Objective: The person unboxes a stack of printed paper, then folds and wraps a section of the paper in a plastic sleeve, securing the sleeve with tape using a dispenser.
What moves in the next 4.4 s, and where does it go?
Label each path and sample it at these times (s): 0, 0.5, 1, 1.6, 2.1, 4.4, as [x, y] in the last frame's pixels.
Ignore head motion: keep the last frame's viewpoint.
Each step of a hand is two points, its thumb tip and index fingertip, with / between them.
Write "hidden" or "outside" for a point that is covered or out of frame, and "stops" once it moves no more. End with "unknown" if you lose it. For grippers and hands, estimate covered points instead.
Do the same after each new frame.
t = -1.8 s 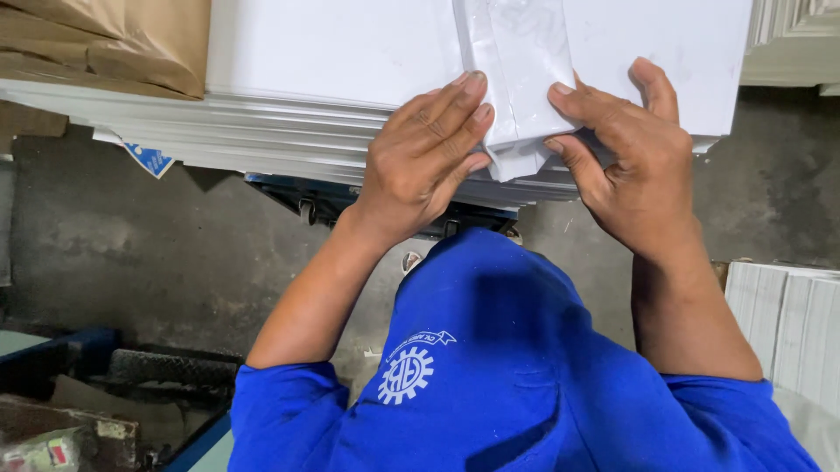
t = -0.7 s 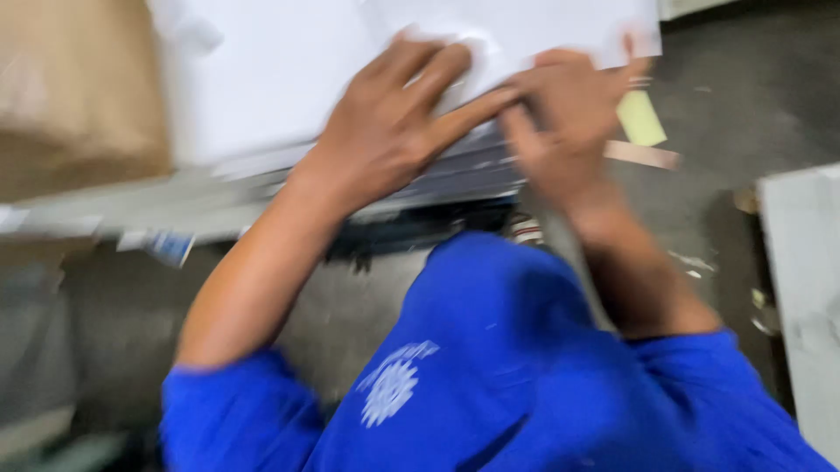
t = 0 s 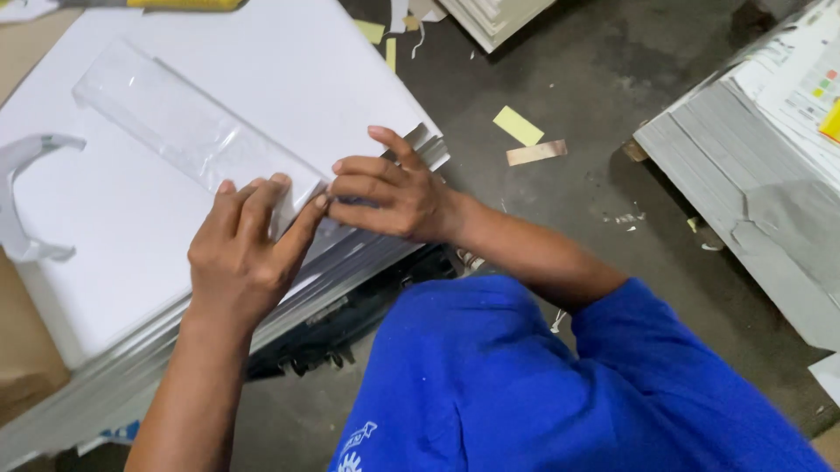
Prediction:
long white plastic-wrapped paper bundle: [199, 138] [250, 176] [268, 180] [270, 179] [247, 179] [223, 182]
left hand: [303, 215]/[324, 192] [319, 228]/[298, 209] [307, 247]/[311, 231] [308, 227]/[285, 234] [308, 223]/[272, 199] [309, 272]/[290, 255]
right hand: [347, 203]/[338, 207] [342, 209]/[338, 213] [341, 205]/[332, 212] [341, 198]/[339, 199] [309, 208]/[285, 194] outside

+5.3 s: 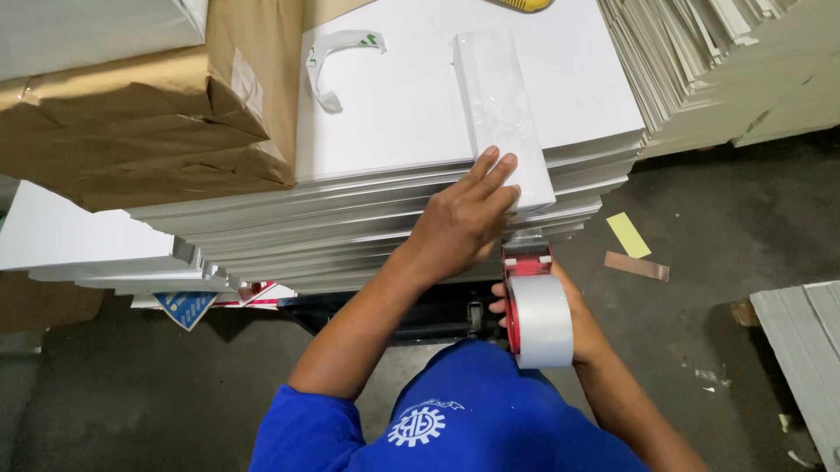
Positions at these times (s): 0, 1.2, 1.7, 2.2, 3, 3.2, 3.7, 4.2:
long white plastic-wrapped paper bundle: [503, 121] [518, 161] [518, 154] [515, 147] [508, 135] [510, 133] [522, 136] [492, 110]
red tape dispenser with clear tape roll: [535, 304] [538, 283] [553, 289] [581, 266] [614, 271] [590, 231] hidden hidden
left hand: [508, 217]/[510, 193] [511, 219]/[512, 196] [510, 216]/[511, 191] [501, 206]/[505, 184] [516, 207]/[514, 166] [514, 206]/[516, 168] [502, 186]/[506, 175] [435, 217]/[442, 209]
right hand: [523, 295]/[516, 257] [521, 266]/[512, 239] [547, 289]/[519, 268] [601, 256]/[537, 236] [599, 262]/[551, 238] [572, 223]/[554, 197] unknown

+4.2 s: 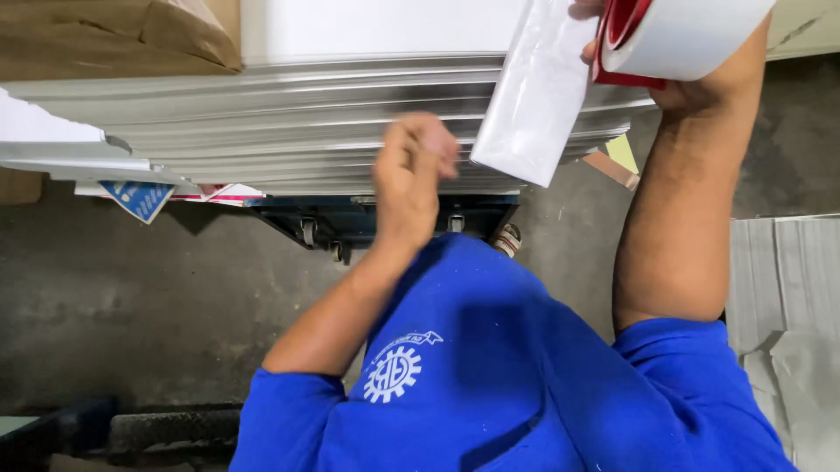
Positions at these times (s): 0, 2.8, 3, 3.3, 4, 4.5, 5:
long white plastic-wrapped paper bundle: [541, 76] [541, 76] [541, 76] [541, 76] [541, 76] [535, 1] [522, 9]
red tape dispenser with clear tape roll: hidden outside outside outside [617, 146] [604, 160] [665, 221]
printed paper strip with pictures: hidden hidden hidden outside outside [557, 6] [526, 8]

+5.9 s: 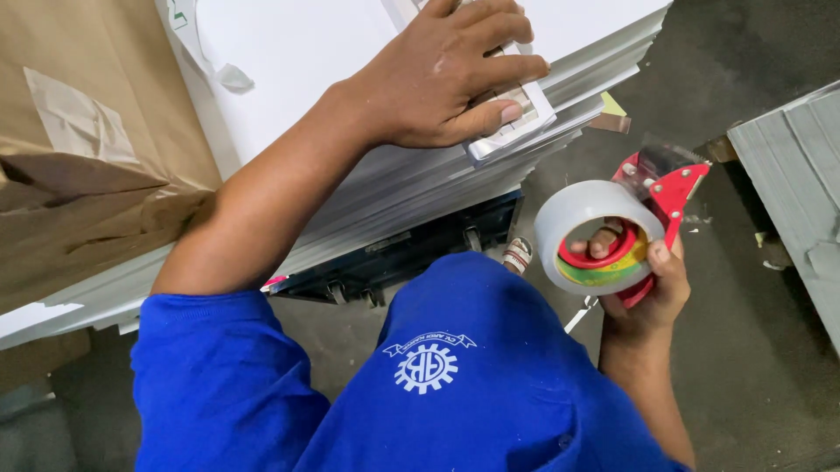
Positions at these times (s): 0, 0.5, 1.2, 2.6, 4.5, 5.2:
long white plastic-wrapped paper bundle: [466, 59] [468, 60] [472, 76] [523, 79] [421, 8] [377, 32]
red tape dispenser with clear tape roll: [619, 226] [607, 212] [540, 182] [553, 173] [596, 228] [590, 245]
printed paper strip with pictures: [475, 55] [476, 58] [484, 72] [529, 89] outside [385, 15]
left hand: [506, 105]/[531, 66] [502, 98]/[527, 68] [494, 87]/[526, 64] [527, 144]/[531, 78] [392, 69]/outside [435, 123]/[482, 50]
right hand: [663, 248]/[623, 200] [609, 247]/[665, 176] [517, 225]/[533, 135] [543, 229]/[574, 207] [599, 242]/[596, 201] [589, 259]/[592, 217]

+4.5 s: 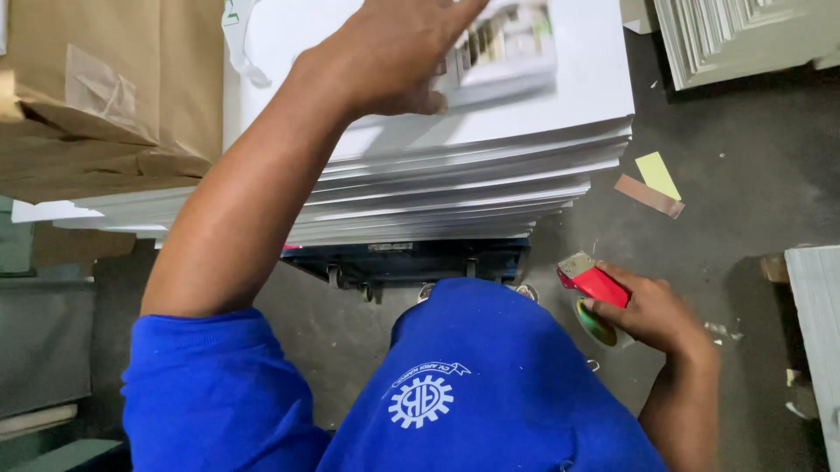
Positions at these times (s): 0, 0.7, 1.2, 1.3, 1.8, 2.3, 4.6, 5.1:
long white plastic-wrapped paper bundle: [472, 55] [427, 66] [428, 64] [432, 68] [453, 78] [448, 75] [440, 74] [450, 86]
red tape dispenser with clear tape roll: [595, 291] [581, 303] [582, 297] [579, 298] [578, 298] [580, 301] [509, 14] [509, 14]
printed paper strip with pictures: [486, 42] [432, 58] [435, 61] [438, 65] [461, 79] [458, 76] [444, 64] [454, 75]
left hand: [429, 102]/outside [451, 157]/[506, 108] [429, 167]/[512, 69] [435, 160]/[500, 80] [442, 153]/[493, 100] [437, 174]/[530, 59] [407, 19]/[400, 3] unknown
right hand: [587, 305]/[601, 266] [572, 317]/[591, 279] [574, 318]/[591, 275] [570, 318]/[587, 275] [577, 321]/[584, 277] [576, 323]/[585, 277] [460, 176]/[542, 108] [458, 179]/[544, 111]

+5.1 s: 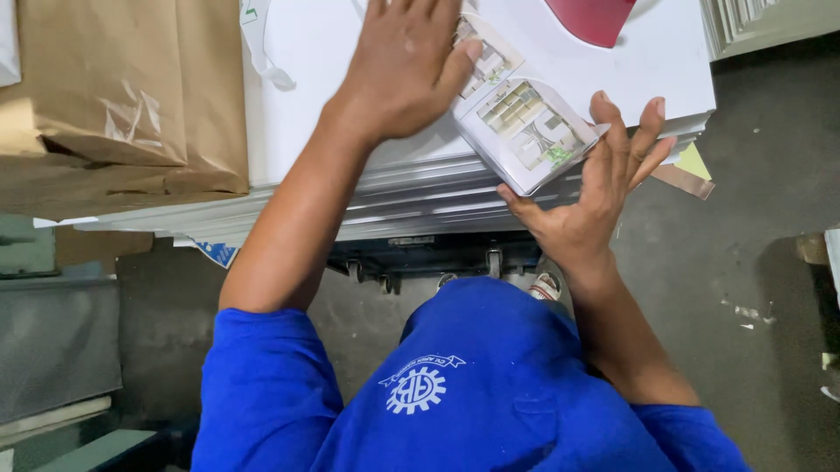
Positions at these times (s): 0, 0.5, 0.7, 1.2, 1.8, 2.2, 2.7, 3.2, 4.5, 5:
long white plastic-wrapped paper bundle: [486, 85] [477, 86] [480, 89] [461, 56] [451, 60] [454, 62] [456, 64] [455, 58] hidden [484, 58]
red tape dispenser with clear tape roll: [591, 16] [591, 16] [591, 16] [591, 16] outside outside outside hidden [642, 233] [619, 193]
printed paper strip with pictures: [490, 72] [481, 78] [484, 82] [467, 45] [456, 49] [459, 52] [460, 53] [461, 47] hidden [499, 53]
right hand: [494, 188]/[593, 110] [502, 178]/[577, 113] [508, 174]/[569, 116] [680, 46]/outside outside outside outside unknown

